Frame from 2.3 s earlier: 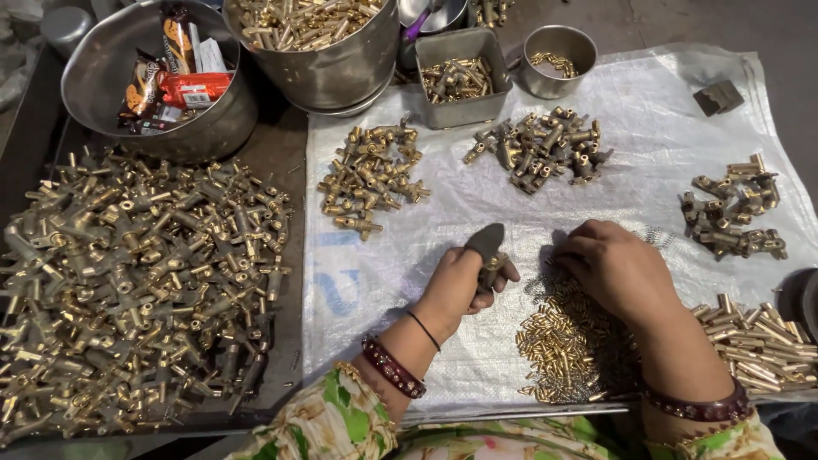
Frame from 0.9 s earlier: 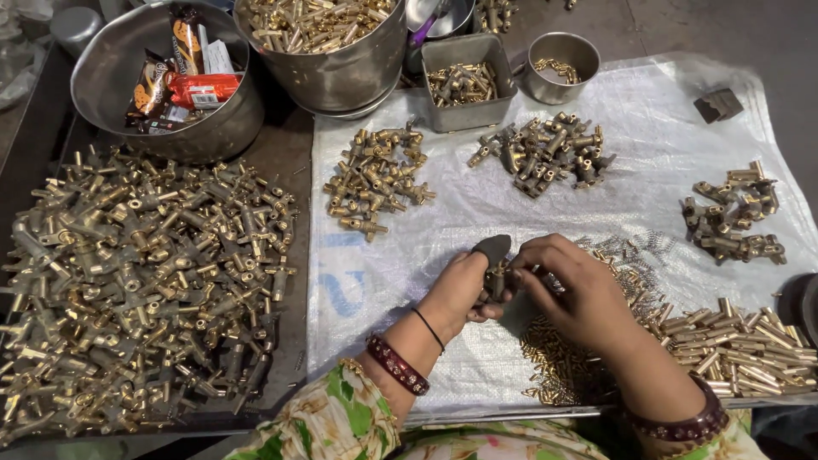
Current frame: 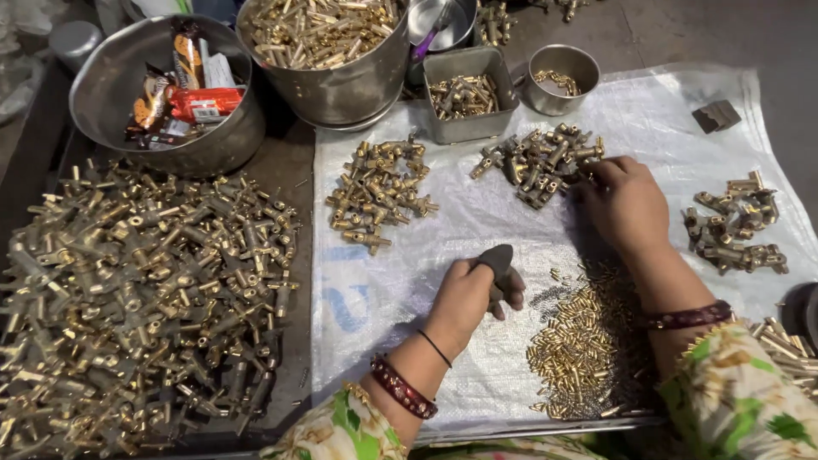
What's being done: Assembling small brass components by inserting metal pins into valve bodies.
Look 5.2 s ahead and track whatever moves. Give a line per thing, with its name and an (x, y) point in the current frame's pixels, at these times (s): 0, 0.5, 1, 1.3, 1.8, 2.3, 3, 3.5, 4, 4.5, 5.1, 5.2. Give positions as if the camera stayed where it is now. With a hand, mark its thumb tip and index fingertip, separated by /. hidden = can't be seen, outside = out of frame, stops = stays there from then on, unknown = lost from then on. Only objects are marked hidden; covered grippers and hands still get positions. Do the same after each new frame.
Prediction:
brass valve body: (582, 179) (496, 271) (531, 295) (531, 305) (516, 278) (534, 298) (549, 308) (512, 309) (508, 297) (508, 300) stops
left hand: (497, 266)/(514, 283) (518, 281)/(527, 265) (533, 317)/(550, 289) (539, 327)/(553, 301) (527, 297)/(544, 278) (539, 318)/(544, 290) (538, 336)/(564, 309) (529, 288)/(545, 297) (519, 266)/(533, 293) (517, 257)/(523, 294) (513, 272)/(523, 292) (523, 264)/(533, 291)
right hand: (581, 186)/(587, 167) (590, 279)/(582, 261) (589, 300)/(585, 270) (559, 309)/(560, 297) (726, 312)/(748, 305) (585, 306)/(572, 291) (579, 294)/(569, 285) (584, 264)/(576, 246) (566, 278)/(565, 259) (536, 299)/(535, 278) (530, 301)/(538, 280) (536, 296)/(545, 275)

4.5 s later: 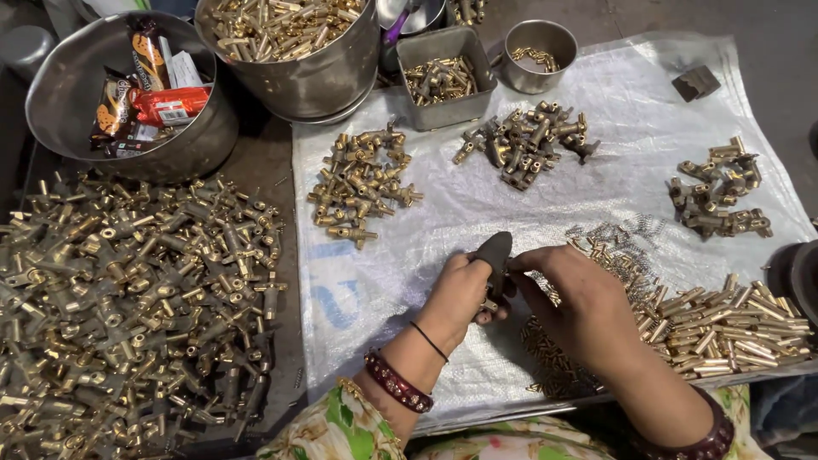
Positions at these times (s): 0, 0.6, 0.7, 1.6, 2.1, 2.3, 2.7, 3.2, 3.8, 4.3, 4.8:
brass valve body: hidden hidden hidden hidden (535, 238) (533, 247) (511, 257) (500, 281) (517, 296) (527, 285) (512, 276)
bunch of dark brass valve bodies: (527, 143) (527, 143) (527, 143) (504, 176) stops
left hand: (500, 245)/(509, 281) (498, 260)/(510, 279) (507, 251)/(519, 277) (510, 257)/(521, 265) (505, 261)/(507, 253) (515, 274)/(500, 246) (524, 285)/(506, 250) (523, 296)/(516, 276) (521, 322)/(514, 285) (534, 306)/(535, 287) (527, 292)/(524, 278)
right hand: (521, 285)/(519, 264) (515, 288)/(522, 266) (522, 282)/(529, 261) (541, 169)/(536, 162) (527, 254)/(537, 221) (541, 252)/(542, 230) (531, 253)/(536, 231) (664, 221)/(679, 213) (528, 309)/(525, 288) (608, 276)/(611, 259) (701, 274)/(718, 264)

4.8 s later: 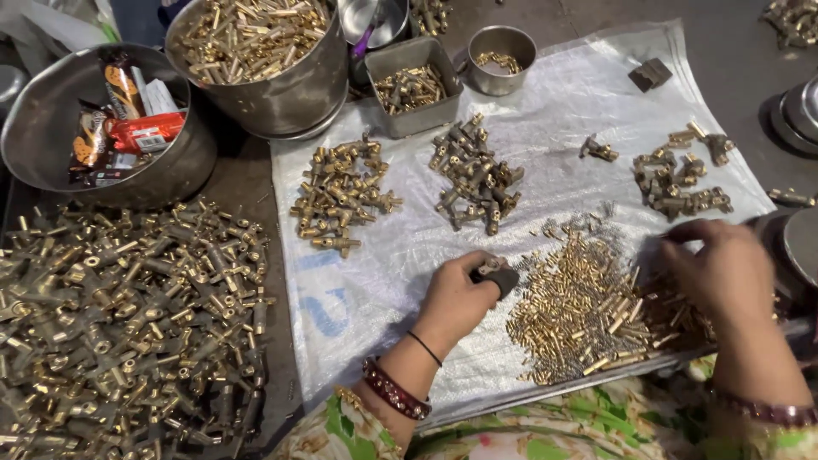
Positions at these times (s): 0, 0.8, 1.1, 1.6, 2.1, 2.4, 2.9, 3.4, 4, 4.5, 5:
brass valve body: (492, 264) (504, 300) (495, 288) (481, 269) (480, 272) (487, 272) hidden hidden hidden hidden hidden
brass valve body: hidden hidden hidden hidden hidden hidden (477, 218) (476, 224) (495, 267) (503, 271) (482, 237)
left hand: (508, 278)/(504, 265) (522, 288)/(528, 283) (501, 272)/(509, 275) (482, 246)/(502, 271) (469, 246)/(487, 264) (482, 250)/(501, 259) (478, 233)/(491, 242) (486, 244)/(493, 230) (516, 280)/(518, 259) (515, 289)/(522, 260) (491, 251)/(499, 243)
right hand: (667, 247)/(682, 236) (537, 271)/(530, 252) (565, 213)/(562, 199) (537, 234)/(542, 216) (498, 274)/(495, 255) (511, 262)/(510, 250) (508, 218)/(508, 199) (648, 195)/(653, 182) (609, 212)/(617, 197) (549, 280)/(539, 263) (729, 250)/(732, 247)

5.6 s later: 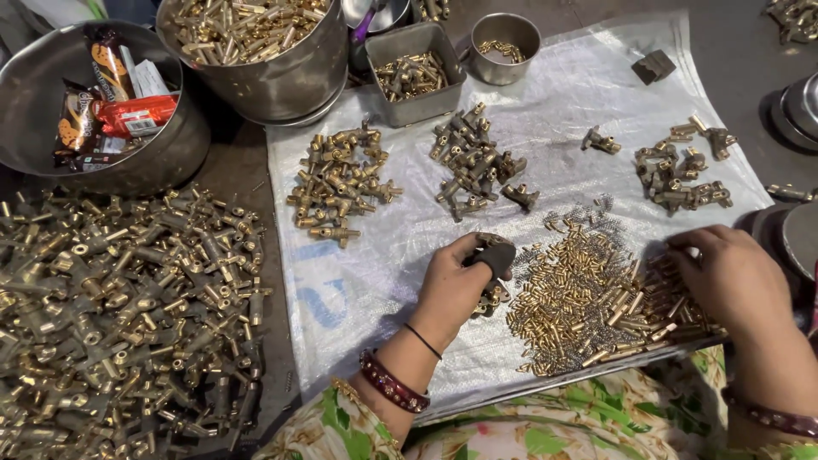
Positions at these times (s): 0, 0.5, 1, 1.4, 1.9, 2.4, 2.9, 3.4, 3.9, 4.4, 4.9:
brass valve body: (492, 243) (506, 269) (516, 283) (515, 306) (498, 293) (497, 290) (498, 294) (468, 271) hidden hidden hidden
brass valve body: (520, 197) (520, 197) (520, 197) (520, 197) (520, 197) (520, 197) (520, 197) (520, 197) (520, 197) (520, 197) (498, 217)
long brass pin: hidden (526, 253) (531, 269) hidden hidden hidden hidden hidden hidden hidden hidden
left hand: (501, 257)/(509, 254) (517, 288)/(514, 264) (527, 301)/(531, 276) (526, 288)/(534, 287) (502, 251)/(517, 269) (492, 244)/(510, 267) (489, 254)/(506, 261) (460, 235)/(482, 253) (44, 262)/outside (427, 242)/(416, 194) (473, 273)/(467, 236)
right hand: (676, 259)/(678, 244) (549, 247)/(540, 232) (557, 266)/(543, 250) (548, 292)/(537, 254) (568, 239)/(567, 223) (555, 242)/(564, 227) (516, 283)/(519, 264) (546, 303)/(546, 287) (585, 320)/(589, 299) (541, 242)/(540, 220) (513, 222)/(506, 203)

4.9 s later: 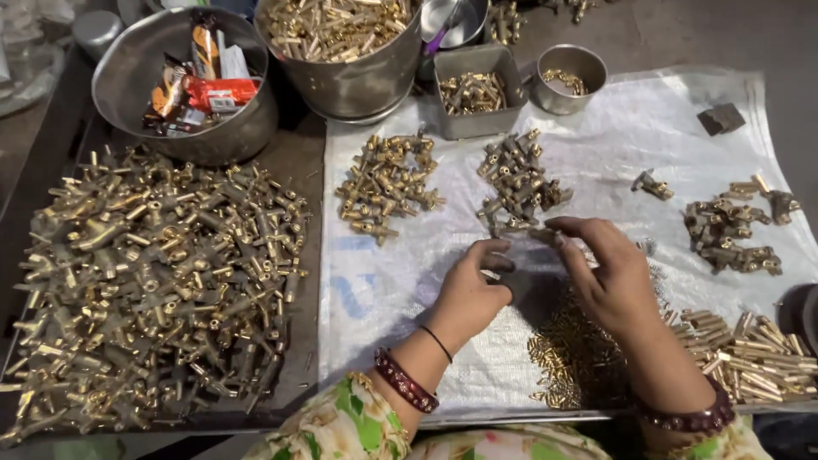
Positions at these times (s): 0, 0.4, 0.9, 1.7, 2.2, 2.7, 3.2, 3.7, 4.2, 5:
brass valve body: (542, 235) (514, 275) (529, 298) (533, 302) (517, 284) (535, 290) (534, 291) (539, 306) (535, 299) (493, 254)
long brass pin: hidden hidden hidden hidden (682, 295) (571, 297) hidden hidden hidden hidden
left hand: (508, 286)/(507, 248) (527, 290)/(531, 255) (536, 318)/(536, 300) (549, 325)/(562, 313) (538, 299)/(544, 288) (540, 317)/(557, 299) (531, 321)/(554, 294) (535, 333)/(552, 312) (541, 324)/(557, 295) (512, 268)/(515, 252)
right hand: (559, 241)/(555, 222) (580, 310)/(582, 292) (570, 304)/(573, 287) (650, 276)/(660, 259) (683, 311)/(704, 300) (592, 310)/(588, 288) (612, 293)/(611, 264) (582, 296)/(575, 279) (579, 295)/(571, 282) (581, 266)/(576, 251)

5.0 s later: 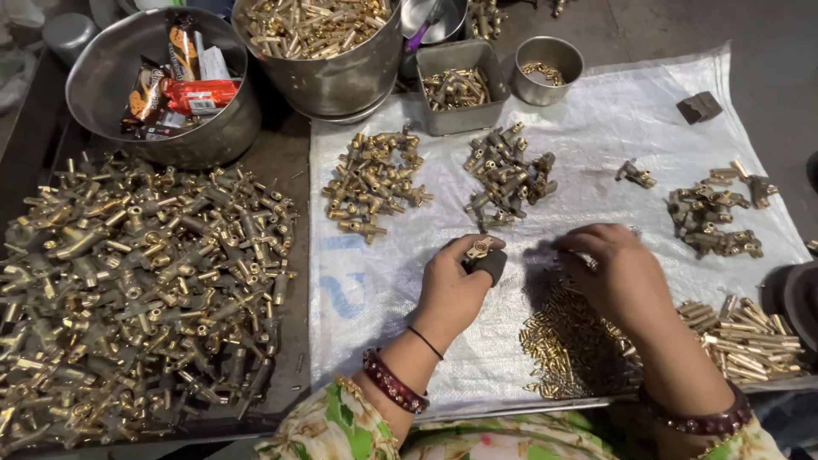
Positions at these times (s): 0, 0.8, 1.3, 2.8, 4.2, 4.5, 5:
brass valve body: (481, 249) (477, 248) (506, 273) (517, 277) (524, 301) (533, 301) (521, 323)
left hand: (499, 261)/(502, 246) (490, 263)/(501, 248) (503, 293)/(515, 269) (530, 297)/(540, 276) (539, 322)/(542, 301) (537, 327)/(544, 296) (535, 301)/(547, 316)
right hand: (567, 256)/(562, 242) (532, 319)/(519, 296) (544, 292)/(538, 265) (700, 266)/(708, 252) (563, 291)/(553, 277) (565, 284)/(563, 278) (548, 310)/(553, 290)

